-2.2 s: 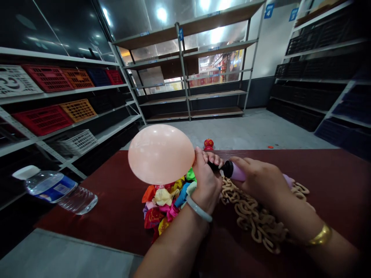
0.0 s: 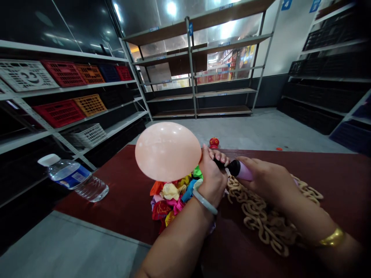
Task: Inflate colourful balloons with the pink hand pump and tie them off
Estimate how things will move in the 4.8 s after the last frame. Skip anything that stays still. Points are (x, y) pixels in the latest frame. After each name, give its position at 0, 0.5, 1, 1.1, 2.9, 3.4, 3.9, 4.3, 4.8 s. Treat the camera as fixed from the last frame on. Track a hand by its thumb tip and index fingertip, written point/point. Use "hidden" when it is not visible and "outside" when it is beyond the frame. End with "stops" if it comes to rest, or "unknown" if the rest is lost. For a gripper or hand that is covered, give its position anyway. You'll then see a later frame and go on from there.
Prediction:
peach balloon: (168, 151) (139, 154) (166, 148) (156, 141) (177, 138) (204, 124) (267, 121) (278, 115) (289, 109)
pink hand pump: (252, 172) (263, 166) (250, 171) (252, 169) hidden hidden outside stops
left hand: (203, 142)/(211, 157) (177, 136)/(187, 151) (203, 143)/(211, 156) (193, 139)/(199, 152) (206, 141)/(214, 141) (230, 146)/(229, 163) (268, 170)/(263, 179) (260, 158)/(262, 166) (270, 168)/(273, 174)
right hand: (241, 174)/(238, 159) (254, 170)/(249, 155) (240, 175)/(236, 160) (244, 174)/(239, 159) unknown

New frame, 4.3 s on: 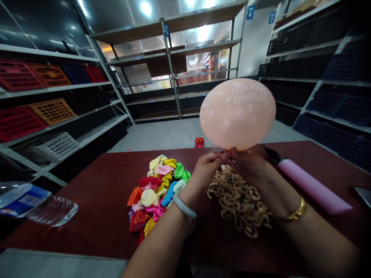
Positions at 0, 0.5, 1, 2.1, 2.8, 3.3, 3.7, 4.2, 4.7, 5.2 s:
peach balloon: (238, 114) (245, 109) (235, 107) (198, 122) (198, 126) (203, 127) (204, 121) (198, 127) (192, 113) (215, 123)
tan piece of string: hidden hidden hidden (257, 137) (210, 149) (202, 150) (183, 131) (200, 150) (199, 148) (205, 151)
left hand: (227, 155)/(230, 162) (236, 163)/(238, 168) (208, 147)/(206, 151) (201, 144)/(200, 147) (203, 144)/(203, 148) (205, 145)/(203, 153) (204, 150)/(200, 154) (202, 147)/(199, 152) (201, 148)/(199, 152) (207, 148)/(210, 152)
right hand: (229, 149)/(228, 152) (234, 146)/(232, 145) (226, 157)/(223, 153) (262, 130)/(270, 121) (214, 147)/(212, 150) (206, 149)/(206, 150) (175, 129)/(175, 124) (201, 153)/(204, 160) (202, 150)/(204, 153) (207, 161)/(205, 160)

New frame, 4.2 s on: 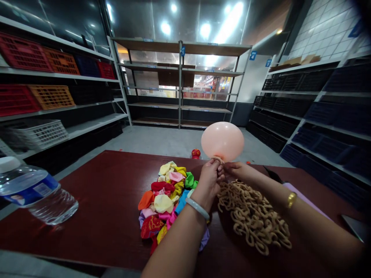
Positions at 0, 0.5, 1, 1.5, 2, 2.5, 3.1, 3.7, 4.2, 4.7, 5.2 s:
peach balloon: (223, 141) (219, 128) (237, 140) (238, 143) (229, 143) (226, 144) (229, 141) (231, 139) (229, 141) (229, 142) (229, 138)
tan piece of string: (220, 161) (219, 160) (225, 163) (230, 166) (234, 168) (237, 168) stops
left hand: (225, 159)/(219, 164) (225, 160)/(219, 163) (227, 161)/(227, 164) (230, 161)/(231, 168) (236, 164)/(237, 169) (236, 167)/(237, 175) (236, 166)/(237, 173) (235, 166)/(236, 170) (235, 167)/(236, 173) (235, 164)/(236, 168) (237, 166)/(237, 169)
right hand: (221, 164)/(221, 172) (222, 162)/(220, 165) (228, 173)/(226, 172) (234, 170)/(235, 169) (237, 168)/(237, 168) (238, 168)/(236, 167) (240, 166)/(241, 169) (241, 167)/(240, 168) (239, 167)/(238, 166) (238, 165)/(238, 168) (241, 165)/(240, 165)

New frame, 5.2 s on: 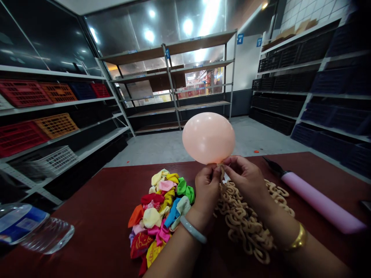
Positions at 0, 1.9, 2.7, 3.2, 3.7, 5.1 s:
peach balloon: (209, 138) (209, 135) (193, 139) hidden hidden hidden
pink hand pump: (312, 196) (312, 196) (312, 196) (312, 196) (312, 196) (286, 166)
yellow balloon: (173, 178) (173, 178) (172, 177) (171, 176) (177, 163) (174, 161)
tan piece of string: (221, 168) (220, 169) (205, 153) hidden hidden hidden
left hand: (220, 167)/(223, 170) (220, 167)/(224, 173) (169, 155)/(171, 151) (151, 161)/(149, 157) (162, 154)/(166, 153) (181, 156)/(181, 152)
right hand: (223, 166)/(224, 165) (221, 166)/(220, 168) (205, 150)/(206, 151) (172, 172)/(173, 169) (183, 150)/(185, 152) (268, 166)/(270, 155)

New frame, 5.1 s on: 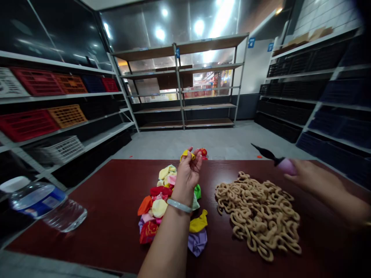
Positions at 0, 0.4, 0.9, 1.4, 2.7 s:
pink hand pump: (294, 169) (233, 174) (239, 175) (241, 175) (236, 181)
yellow balloon: (187, 155) (178, 155) (195, 154) (205, 156) (148, 165)
left hand: (191, 152)/(191, 148) (183, 152)/(182, 149) (199, 151)/(198, 150) (210, 155)/(210, 155) (163, 148)/(173, 159)
right hand: (275, 168)/(277, 159) (228, 179)/(223, 162) (232, 182)/(228, 164) (234, 180)/(229, 162) (237, 187)/(228, 170)

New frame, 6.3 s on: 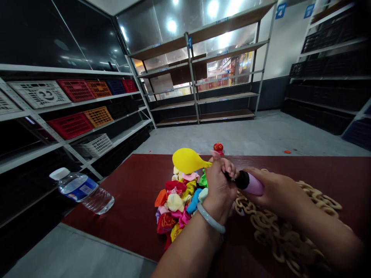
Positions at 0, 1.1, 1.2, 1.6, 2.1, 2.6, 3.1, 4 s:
pink hand pump: (258, 185) (258, 184) (260, 181) (274, 179) (265, 180) (268, 182) (264, 181) (260, 183)
yellow balloon: (188, 161) (180, 158) (171, 160) (179, 163) (173, 156) (175, 161) (177, 159) (185, 165)
left hand: (213, 149)/(223, 167) (201, 146)/(209, 163) (190, 145)/(198, 160) (198, 148)/(209, 163) (193, 145)/(204, 161) (199, 148)/(212, 164) (199, 147)/(212, 164) (209, 151)/(225, 169)
right hand: (245, 189)/(240, 173) (247, 187)/(248, 176) (253, 185)/(252, 174) (261, 180)/(259, 168) (251, 182)/(252, 170) (253, 184)/(255, 171) (251, 184)/(251, 170) (249, 185)/(249, 169)

